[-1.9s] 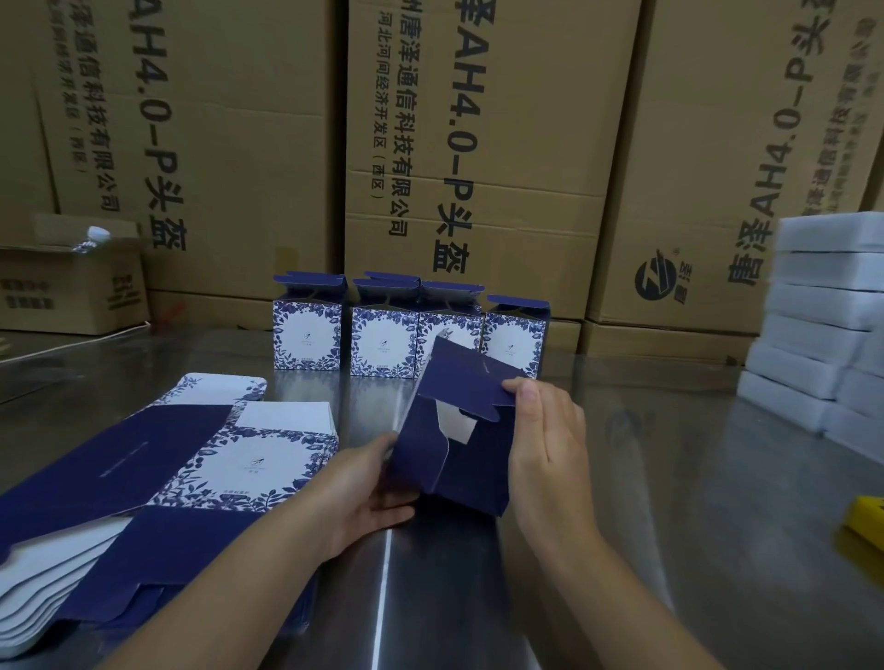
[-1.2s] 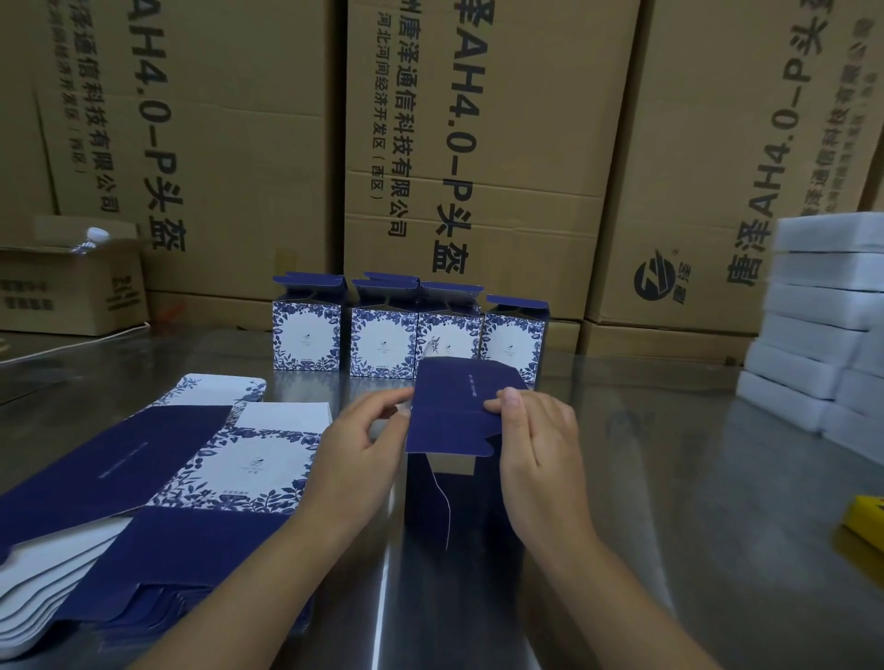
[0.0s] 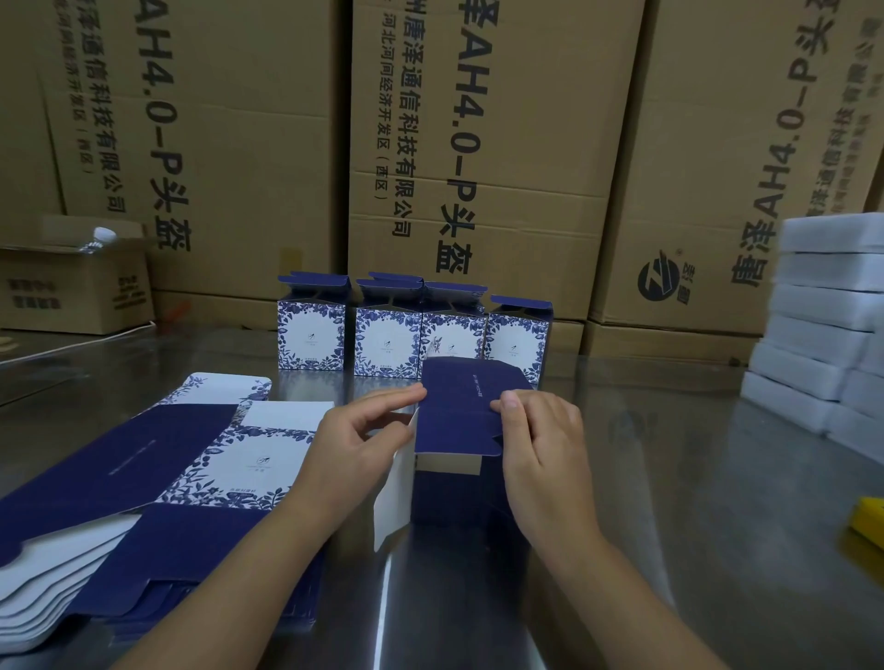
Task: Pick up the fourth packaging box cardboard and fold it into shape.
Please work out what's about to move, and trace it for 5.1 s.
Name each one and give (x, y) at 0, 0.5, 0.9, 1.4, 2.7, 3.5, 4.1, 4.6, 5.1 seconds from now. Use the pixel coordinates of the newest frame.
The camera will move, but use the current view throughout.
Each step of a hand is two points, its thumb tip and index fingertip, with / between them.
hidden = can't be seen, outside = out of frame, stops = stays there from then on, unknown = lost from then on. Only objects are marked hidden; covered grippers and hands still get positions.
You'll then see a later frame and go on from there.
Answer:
left hand: (404, 424)/(428, 390) (401, 426)/(428, 389) (402, 425)/(428, 390) (425, 429)/(429, 399) (443, 416)/(453, 398) (441, 420)/(450, 395) (443, 416)/(451, 398) (442, 415)/(451, 400) (422, 415)/(440, 398)
right hand: (514, 396)/(490, 410) (492, 410)/(488, 405) (490, 417)/(489, 405) (489, 413)/(485, 406) (459, 424)/(455, 399) stops

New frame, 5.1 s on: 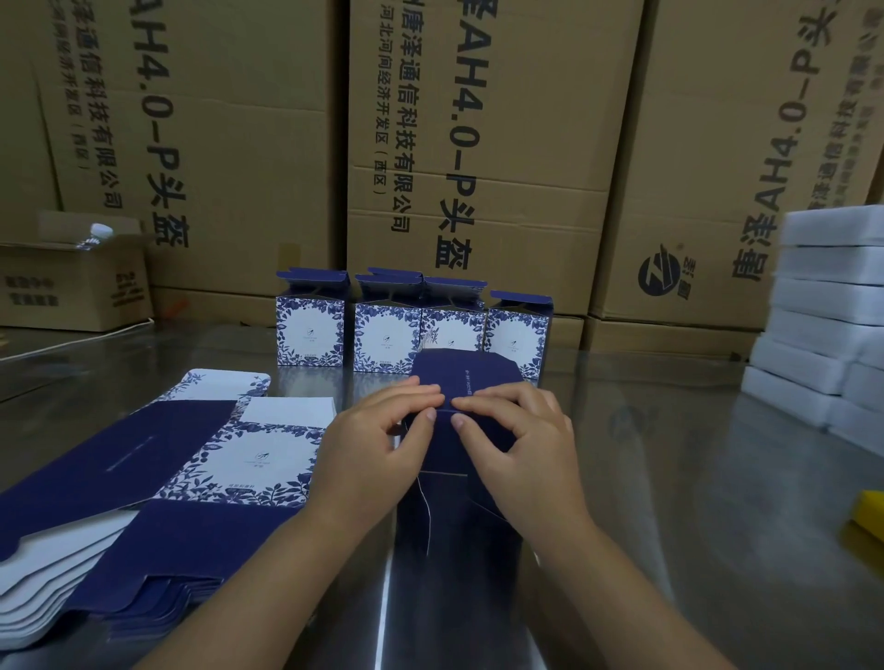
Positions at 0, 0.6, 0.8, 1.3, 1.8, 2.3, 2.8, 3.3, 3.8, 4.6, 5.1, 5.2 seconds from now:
navy blue floral packaging box: (453, 437) (460, 436) (460, 436) (484, 438) (492, 438) (490, 437) (487, 436) (486, 437) (487, 437) (487, 438) (477, 438) (477, 439)
left hand: (422, 410)/(440, 393) (413, 411)/(432, 394) (416, 413)/(439, 400) (437, 429)/(432, 350) (451, 428)/(448, 364) (444, 428)/(465, 397) (442, 427)/(468, 391) (435, 428)/(465, 400) (433, 426)/(461, 403) (427, 425)/(456, 408) (441, 429)/(441, 420) (448, 429)/(443, 419)
right hand: (453, 415)/(451, 399) (461, 414)/(456, 399) (464, 419)/(460, 409) (454, 419)/(448, 401) (454, 419)/(449, 409) (451, 419)/(448, 411) (452, 417)/(447, 405) (457, 414)/(454, 411) (455, 418)/(457, 408) (462, 414)/(462, 411) (453, 418)/(453, 417) (455, 418)/(455, 417)

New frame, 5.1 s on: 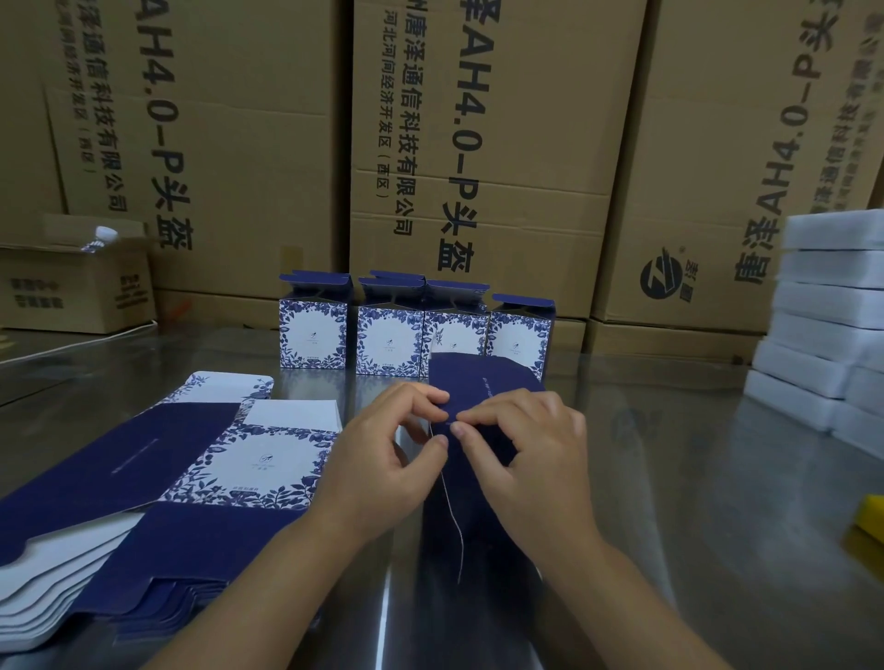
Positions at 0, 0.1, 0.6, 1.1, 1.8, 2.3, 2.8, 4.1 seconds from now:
navy blue floral packaging box: (481, 442) (481, 443) (481, 444) (480, 444) (478, 443) (476, 443) (473, 442) (455, 442)
left hand: (445, 433)/(445, 424) (452, 432)/(447, 422) (444, 415)/(456, 415) (437, 421)/(454, 414) (434, 414)/(451, 413) (429, 412)/(451, 409) (422, 411)/(442, 408) (449, 429)/(458, 405)

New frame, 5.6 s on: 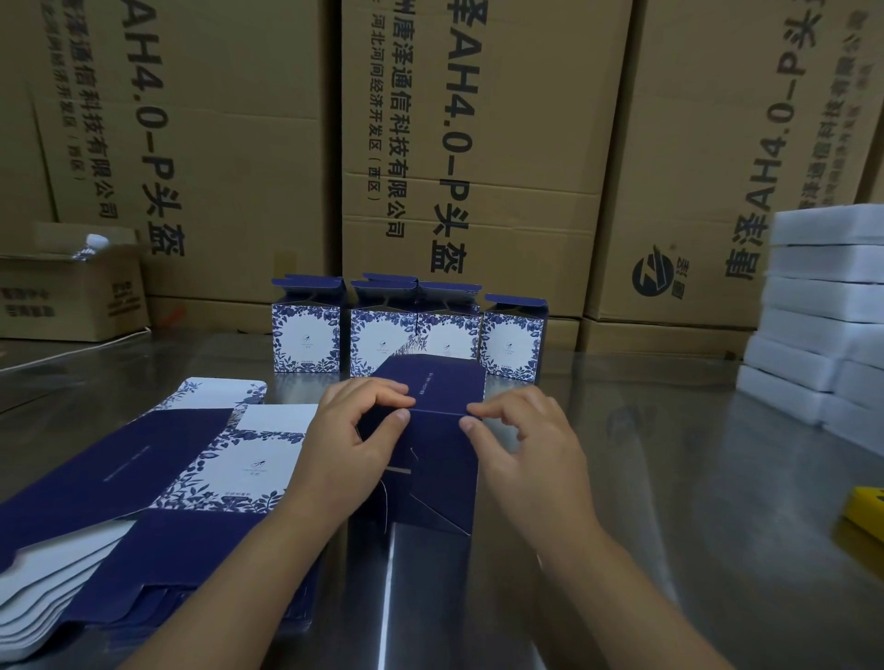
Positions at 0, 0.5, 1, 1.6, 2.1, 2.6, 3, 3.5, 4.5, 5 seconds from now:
navy blue floral packaging box: (428, 439) (429, 438) (435, 439) (434, 438) (449, 438) (464, 424) (458, 413) (445, 430) stops
left hand: (401, 409)/(417, 406) (401, 410)/(417, 407) (425, 417)/(433, 412) (435, 416)/(444, 404) (357, 391)/(374, 374) (418, 477)/(402, 427) (437, 437)/(392, 394) (445, 458)/(393, 377) (438, 459)/(394, 385) (450, 463)/(402, 372)
right hand: (465, 416)/(466, 413) (463, 420)/(463, 411) (451, 427)/(459, 416) (449, 423)/(458, 419) (479, 417)/(491, 403) (502, 405)/(515, 401) (497, 416)/(513, 415) (445, 451)/(510, 366) (459, 435)/(496, 391) (459, 436)/(492, 381)

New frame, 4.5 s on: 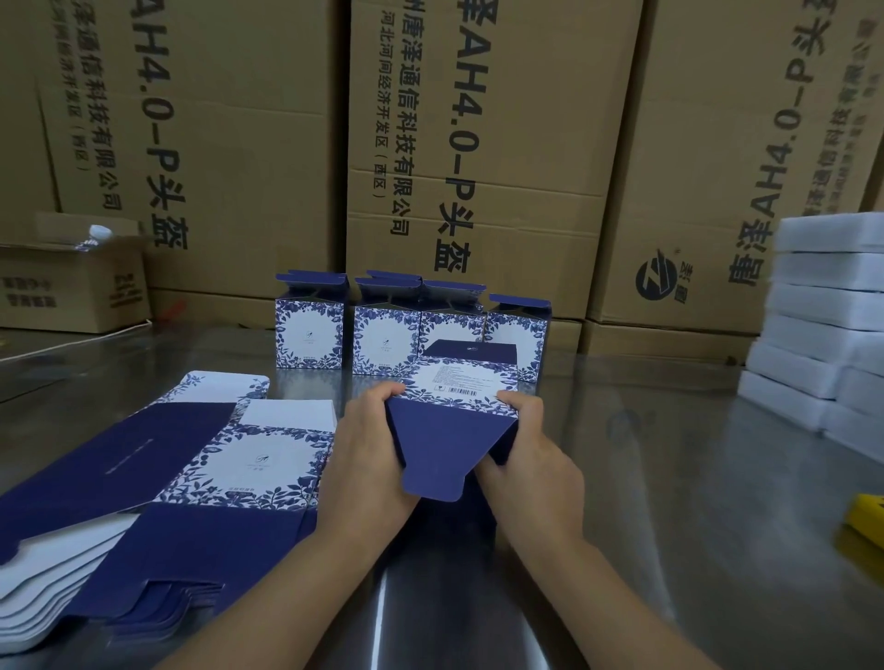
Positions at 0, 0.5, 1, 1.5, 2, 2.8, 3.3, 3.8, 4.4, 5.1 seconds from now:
left hand: (443, 458)/(400, 382) (455, 462)/(408, 370) (397, 398)/(426, 379) (423, 411)/(432, 394) (435, 419)/(448, 402) (434, 411)/(449, 406) (427, 416)/(438, 395) (424, 411)/(432, 402) (427, 410)/(437, 411) (435, 418)/(450, 412)
right hand: (465, 435)/(503, 391) (465, 436)/(499, 380) (529, 411)/(496, 402) (490, 418)/(480, 402) (468, 421)/(467, 399) (462, 422)/(455, 398) (452, 414)/(451, 398) (455, 417)/(453, 397) (446, 414)/(445, 400) (445, 418)/(444, 410)

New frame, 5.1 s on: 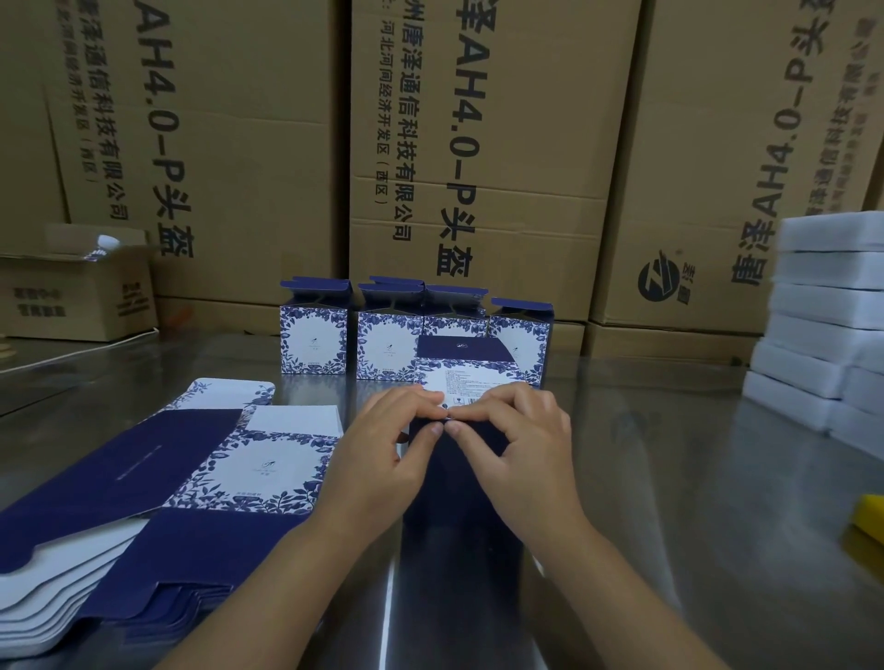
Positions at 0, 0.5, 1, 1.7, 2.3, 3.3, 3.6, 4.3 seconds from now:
left hand: (438, 422)/(453, 417) (437, 422)/(447, 415) (437, 425)/(455, 404) (427, 421)/(450, 410) (436, 427)/(443, 413) (447, 418)/(458, 412) (448, 418)/(453, 396) (446, 417)/(457, 414)
right hand: (448, 422)/(447, 414) (458, 426)/(459, 411) (456, 424)/(459, 417) (469, 420)/(469, 410) (453, 433)/(451, 410) (457, 425)/(453, 419) (457, 422)/(448, 418) (456, 426)/(461, 417)

